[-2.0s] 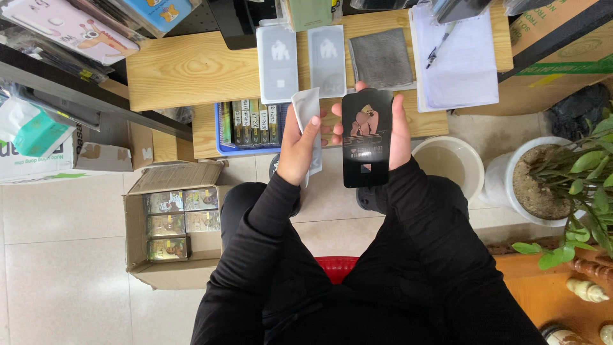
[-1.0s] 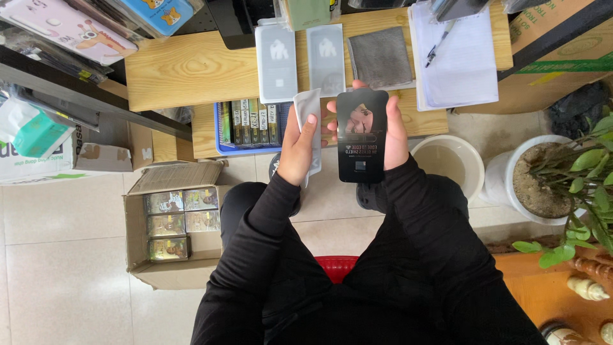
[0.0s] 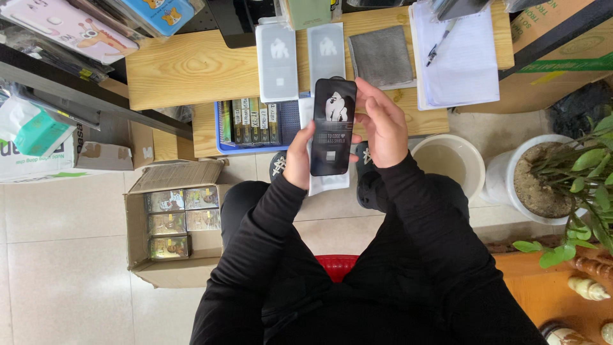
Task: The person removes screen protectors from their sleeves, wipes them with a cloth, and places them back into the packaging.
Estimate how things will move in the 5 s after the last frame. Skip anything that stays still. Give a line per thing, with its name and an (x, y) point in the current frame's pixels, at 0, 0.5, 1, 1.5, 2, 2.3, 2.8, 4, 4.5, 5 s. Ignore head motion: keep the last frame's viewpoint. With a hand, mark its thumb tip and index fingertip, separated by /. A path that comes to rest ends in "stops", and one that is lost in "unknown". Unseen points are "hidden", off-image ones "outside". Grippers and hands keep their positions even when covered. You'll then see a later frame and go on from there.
black glass screen protector with gorilla print: (332, 127) (332, 131) (333, 134) (341, 139) (369, 140) (405, 118) (416, 112) (380, 138) stops
white translucent sleeve: (326, 180) (327, 186) (327, 187) (325, 185) (337, 165) (337, 146) (340, 149) (331, 129) stops
left hand: (309, 121)/(347, 121) (308, 126)/(351, 128) (307, 128)/(352, 129) (315, 134)/(359, 140) (339, 136)/(353, 136) (340, 139)/(331, 155) (343, 150)/(336, 160) (329, 138)/(332, 134) stops
right hand: (368, 103)/(360, 84) (359, 119)/(359, 86) (360, 127)/(362, 92) (375, 133)/(367, 93) (413, 115)/(372, 86) (465, 84)/(419, 61) (483, 78)/(435, 55) (394, 95)/(360, 86) (391, 93)/(360, 85) (387, 95)/(360, 85)

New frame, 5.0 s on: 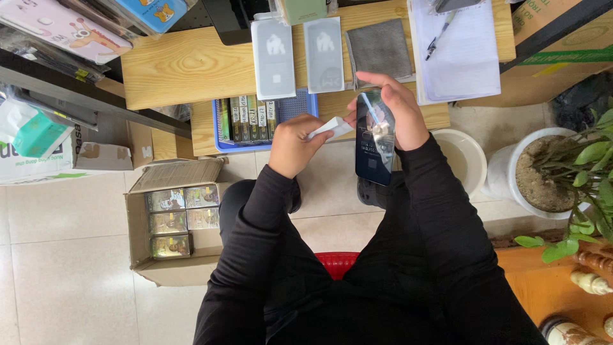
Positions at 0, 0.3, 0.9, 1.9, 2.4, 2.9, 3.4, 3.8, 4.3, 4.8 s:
black glass screen protector with gorilla print: (375, 137) (378, 132) (412, 104) (386, 105) (361, 106) hidden hidden hidden hidden hidden
white translucent sleeve: (329, 128) (334, 128) (335, 153) (354, 170) (350, 158) (337, 144) (329, 138) (319, 103) (327, 105) (325, 103)
left hand: (329, 136)/(330, 134) (330, 137)/(326, 138) (340, 155)/(333, 160) (360, 158)/(364, 159) (355, 139)/(354, 143) (339, 121)/(338, 130) (326, 117)/(324, 116) (285, 107)/(276, 100) (325, 117)/(291, 113) (310, 109)/(296, 108)
right hand: (384, 91)/(357, 81) (397, 82)/(366, 73) (468, 54)/(417, 49) (438, 66)/(386, 57) (390, 90)/(342, 90) (351, 119)/(345, 99) (339, 131)/(339, 102) (340, 113)/(345, 107) (332, 117)/(363, 108) (343, 107)/(355, 102)

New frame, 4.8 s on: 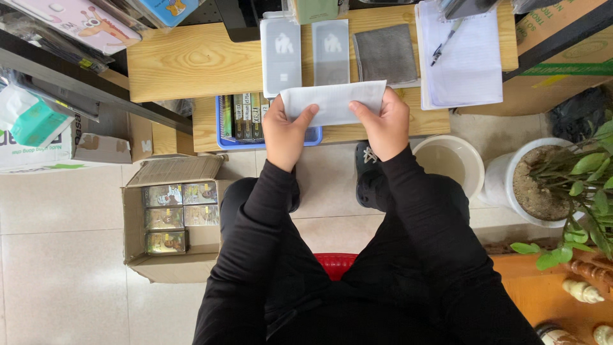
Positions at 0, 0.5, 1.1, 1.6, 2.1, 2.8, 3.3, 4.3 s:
white translucent sleeve: (333, 103) (335, 105) (331, 106) (337, 107) (335, 102) (329, 99) (314, 86) (282, 51)
left hand: (319, 108)/(305, 106) (305, 110)/(300, 108) (284, 108)/(297, 85) (333, 117)/(302, 101) (318, 110)/(301, 101) (300, 102)/(297, 95) (306, 100)/(301, 93) (303, 84)/(277, 73)
right hand: (351, 108)/(363, 103) (361, 104)/(365, 104) (350, 106)/(356, 106) (340, 120)/(372, 107) (347, 107)/(365, 99) (360, 103)/(365, 104) (327, 120)/(326, 108) (320, 140)/(319, 130)

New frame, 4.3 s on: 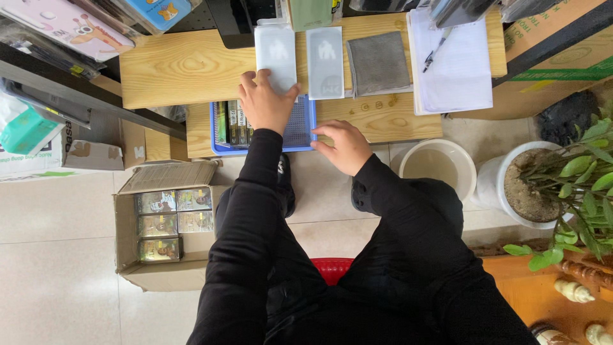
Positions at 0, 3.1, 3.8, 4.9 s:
white translucent sleeve: (325, 63) (347, 77) (291, 115) (316, 137)
right hand: (314, 147)/(313, 137) (346, 113)/(345, 113) (314, 150)/(314, 154) (360, 123)/(344, 105)

